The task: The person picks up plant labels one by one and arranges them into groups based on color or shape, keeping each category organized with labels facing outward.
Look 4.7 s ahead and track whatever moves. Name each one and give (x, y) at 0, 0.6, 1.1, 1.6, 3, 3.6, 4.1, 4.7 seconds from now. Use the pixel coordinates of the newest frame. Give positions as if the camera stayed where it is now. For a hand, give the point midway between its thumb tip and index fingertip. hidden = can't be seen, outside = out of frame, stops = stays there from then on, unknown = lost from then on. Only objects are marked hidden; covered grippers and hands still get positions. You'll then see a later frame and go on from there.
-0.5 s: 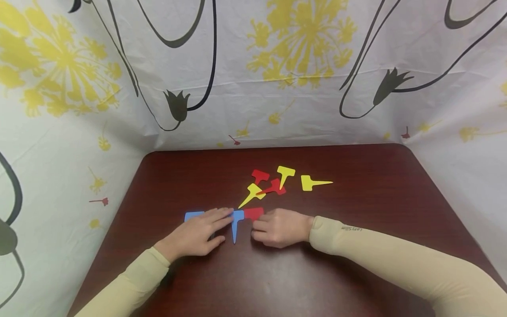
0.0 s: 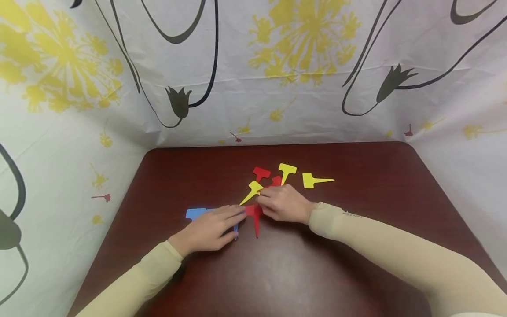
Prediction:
red T-shaped plant label: (276, 182) hidden hidden hidden (271, 192) (270, 195) (269, 200) (268, 203)
left hand: (247, 226) (255, 230) stops
right hand: (265, 206) (267, 191) (270, 189) (270, 190) (278, 190) (277, 197) (278, 203) (278, 210)

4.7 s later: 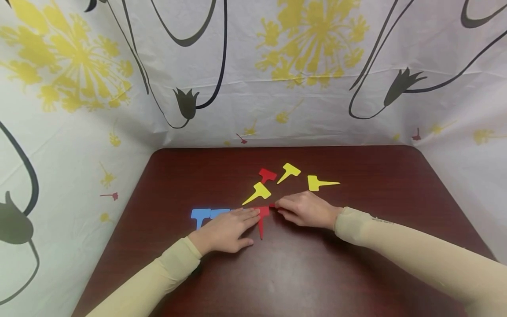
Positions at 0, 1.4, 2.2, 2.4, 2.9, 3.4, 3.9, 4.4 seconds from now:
red T-shaped plant label: (273, 205) (279, 216) (282, 212) stops
red T-shaped plant label: (268, 176) (268, 176) (268, 176) (268, 176) (268, 176) (265, 175) (266, 174) (258, 163)
left hand: (261, 231) (261, 230) (266, 229) (271, 230) (279, 231) unknown
right hand: (283, 212) (286, 219) (282, 199) (281, 188) (276, 176) (277, 176) (279, 178) (279, 173)

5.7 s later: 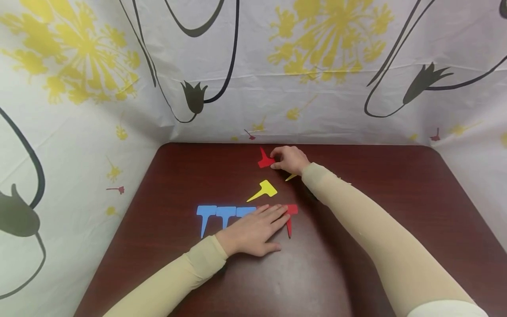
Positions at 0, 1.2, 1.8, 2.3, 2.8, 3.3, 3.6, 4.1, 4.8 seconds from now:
red T-shaped plant label: (265, 161) (270, 161) (275, 159) (283, 159) (290, 164) (295, 171) (299, 175) (301, 181) (306, 198)
right hand: (275, 162) (282, 167) (285, 163) (293, 163) (300, 168) (305, 174) (309, 178) (314, 185) (317, 197)

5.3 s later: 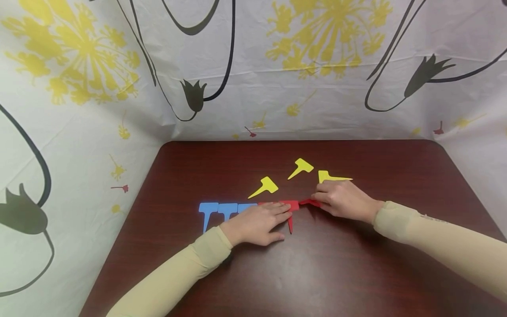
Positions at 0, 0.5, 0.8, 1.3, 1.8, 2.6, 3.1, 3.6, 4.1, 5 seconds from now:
right hand: (320, 203) (320, 205) (319, 206) (320, 208) (318, 206) (280, 188) (269, 186) (270, 186) (271, 186) (272, 177)

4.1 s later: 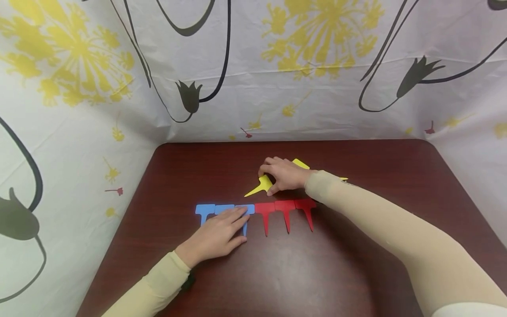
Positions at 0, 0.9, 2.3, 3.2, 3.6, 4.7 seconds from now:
yellow T-shaped plant label: (264, 184) (265, 182) (302, 181) (326, 202) stops
left hand: (252, 228) (253, 227) (279, 221) (288, 221) stops
right hand: (268, 187) (269, 178) (306, 174) (328, 194) (330, 198) (334, 204)

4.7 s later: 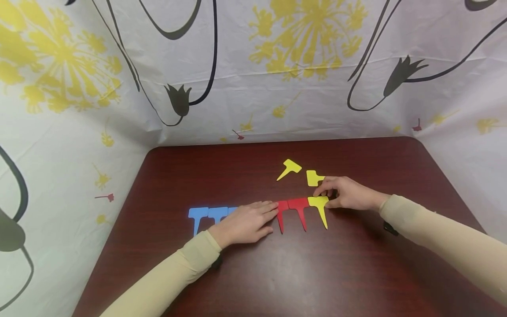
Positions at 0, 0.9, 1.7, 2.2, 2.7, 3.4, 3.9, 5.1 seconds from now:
yellow T-shaped plant label: (314, 178) (314, 178) (315, 179) (317, 178) (320, 175) (327, 176) (335, 182) (341, 200)
left hand: (280, 222) (289, 218) (296, 220) unknown
right hand: (325, 203) (332, 180) (333, 182) (334, 183) (337, 184) (344, 186) (352, 193) (356, 212)

